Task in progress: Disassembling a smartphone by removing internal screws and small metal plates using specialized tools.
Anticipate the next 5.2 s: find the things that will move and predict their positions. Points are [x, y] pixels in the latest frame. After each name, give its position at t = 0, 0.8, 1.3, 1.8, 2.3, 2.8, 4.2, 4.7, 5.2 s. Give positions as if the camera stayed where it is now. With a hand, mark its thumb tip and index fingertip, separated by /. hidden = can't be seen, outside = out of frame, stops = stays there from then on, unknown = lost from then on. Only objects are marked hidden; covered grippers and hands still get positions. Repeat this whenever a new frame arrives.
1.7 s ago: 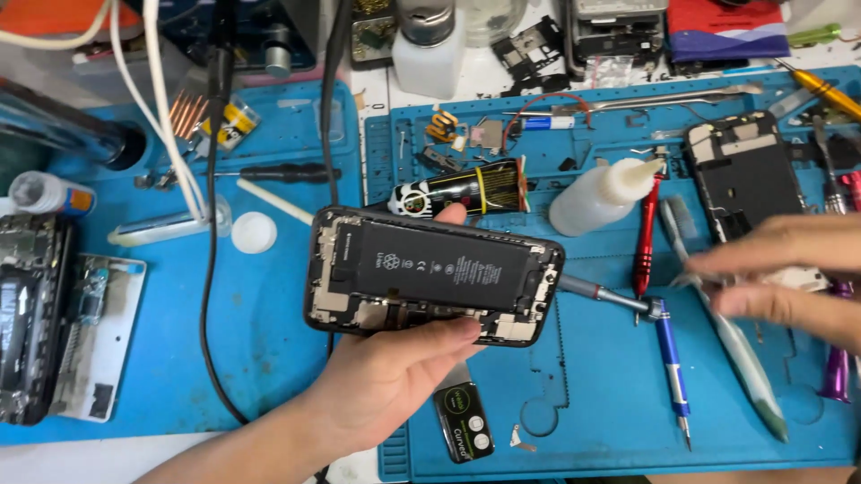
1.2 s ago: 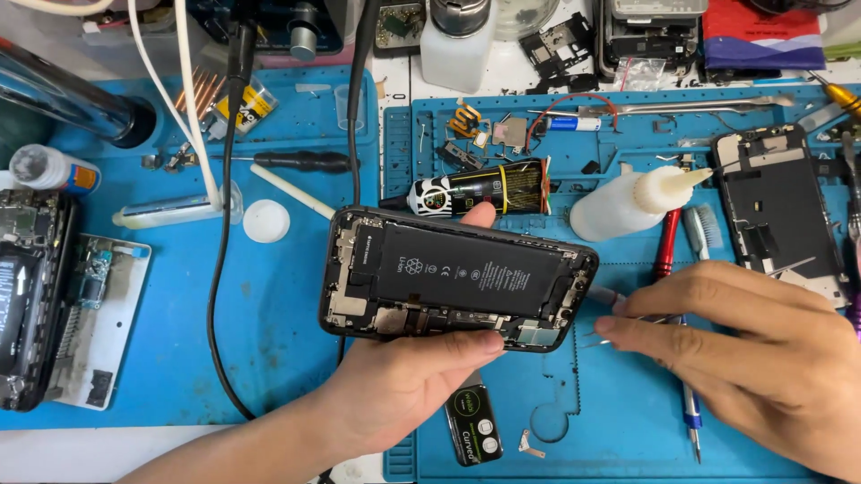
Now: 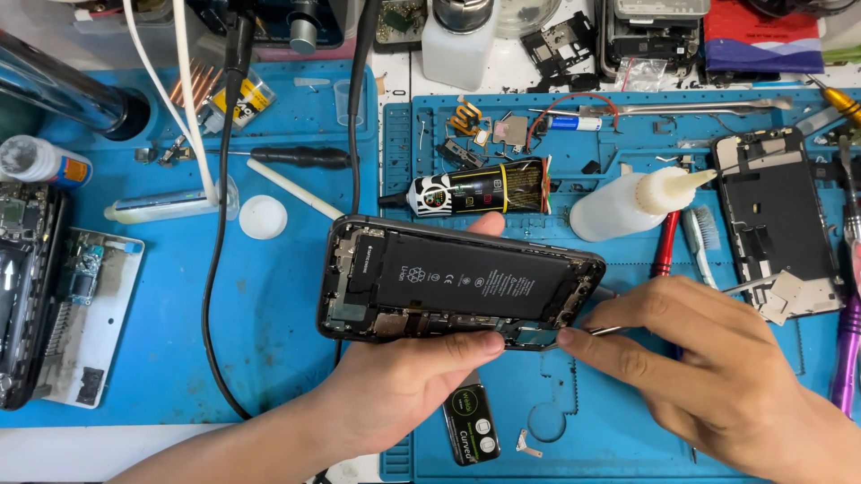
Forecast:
metal tweezers: [666, 311] [640, 339] [646, 344] [630, 344] [629, 343] [642, 329] [672, 325] [701, 327] [723, 325]
left hand: [493, 331]/[489, 227] [488, 329]/[481, 229] [490, 327]/[483, 229] [487, 320]/[483, 226] [488, 317]/[484, 220] [484, 315]/[477, 222] [487, 317]/[479, 224] stops
right hand: [624, 343]/[565, 332] [615, 361]/[565, 332] [598, 367]/[553, 332] [596, 368]/[544, 332] [579, 350]/[553, 324] [613, 350]/[570, 318] [627, 356]/[598, 325] [653, 347]/[612, 318] [669, 313]/[630, 299]

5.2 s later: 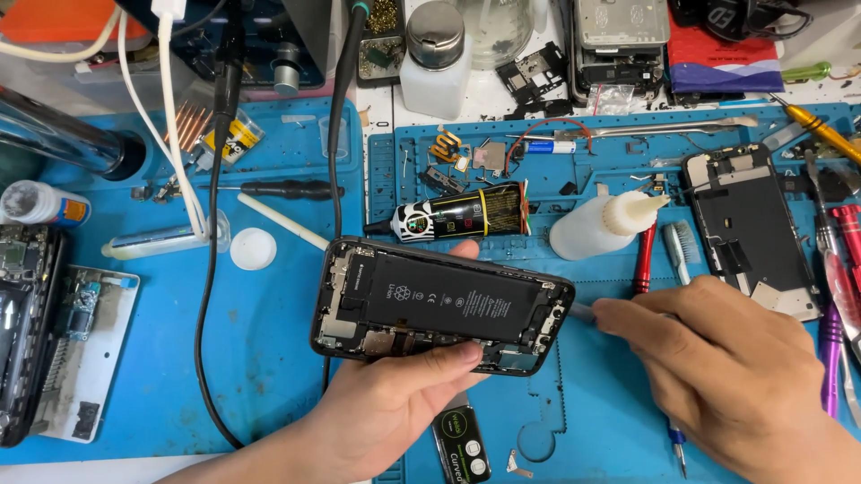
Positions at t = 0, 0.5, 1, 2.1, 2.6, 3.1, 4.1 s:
opened smartphone with exposed battery: [441, 307] [444, 306] [441, 302] [448, 321] [444, 314] [454, 307] [456, 326]
metal tweezers: [693, 339] [718, 332] hidden hidden outside hidden hidden
left hand: [470, 340]/[464, 250] [472, 342]/[465, 251] [470, 336]/[460, 246] [481, 353]/[465, 263] [471, 347]/[461, 256] [488, 338]/[475, 245] [477, 351]/[473, 259]
right hand: [642, 329]/[605, 316] [632, 323]/[628, 295] [684, 331]/[650, 292] outside outside/[842, 152] outside outside

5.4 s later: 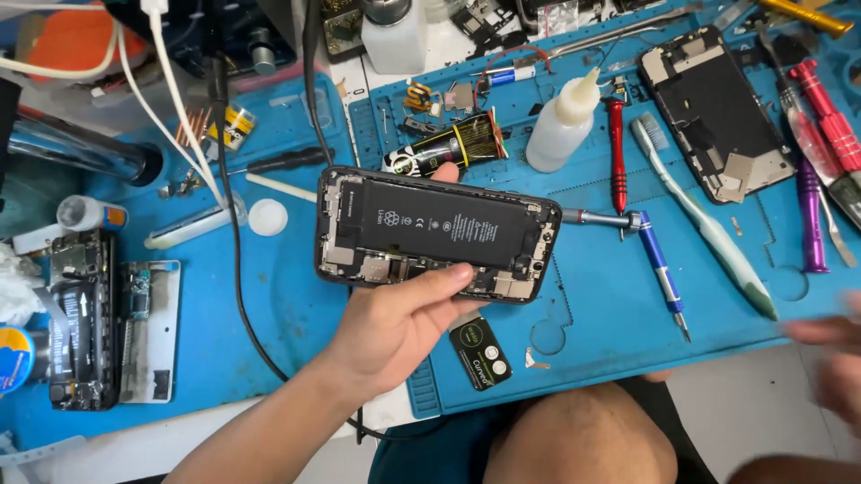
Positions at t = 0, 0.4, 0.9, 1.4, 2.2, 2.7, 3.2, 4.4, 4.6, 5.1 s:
opened smartphone with exposed battery: [437, 234] [444, 245] [547, 279] [495, 324] [481, 322] [475, 312] [481, 329] [493, 340] [485, 348] [470, 343]
metal tweezers: hidden [624, 281] [733, 268] [627, 219] [619, 306] [603, 300] [604, 325] [607, 306] [611, 299] [624, 302]
left hand: [463, 275]/[485, 258] [463, 274]/[453, 179] [377, 409]/[551, 289] [438, 230]/[569, 318] [420, 241]/[543, 267] [412, 242]/[538, 285] [418, 255]/[541, 271] [439, 273]/[540, 329] [457, 260]/[540, 328] [461, 240]/[546, 332]
right hand: [811, 347]/[813, 284] [567, 297]/[608, 278] [678, 238]/[747, 229] [570, 223]/[585, 228] [589, 312]/[558, 250] [566, 302]/[540, 264] [565, 313]/[532, 274] [560, 306]/[528, 251] [574, 311]/[530, 266] [588, 324]/[539, 283]

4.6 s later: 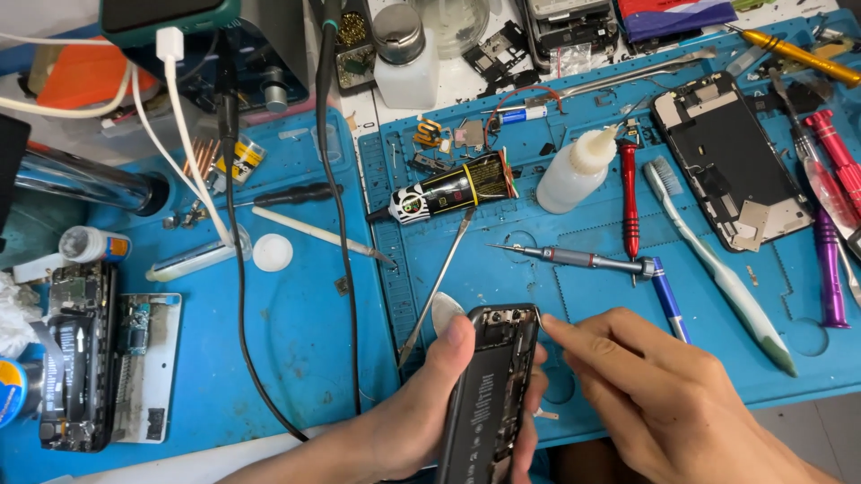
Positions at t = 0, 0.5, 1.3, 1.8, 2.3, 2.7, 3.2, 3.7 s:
opened smartphone with exposed battery: [488, 403] [472, 395] [488, 397] [495, 402] [501, 402] [499, 402] [489, 388] [483, 382]
metal tweezers: [622, 360] [634, 359] [662, 359] [658, 360] [653, 358] [650, 354] [654, 325] [695, 321]
left hand: [461, 309]/[546, 382] [465, 285]/[551, 386] [457, 292]/[565, 342] [464, 301]/[563, 329] [468, 310]/[557, 393] [465, 313]/[560, 380] [451, 292]/[557, 332] [457, 281]/[565, 332]
right hand: [582, 369]/[536, 319] [596, 380]/[545, 333] [609, 365]/[573, 322] [600, 364]/[570, 316] [597, 360]/[569, 320] [592, 356]/[563, 318] [607, 336]/[567, 309] [629, 319]/[605, 299]

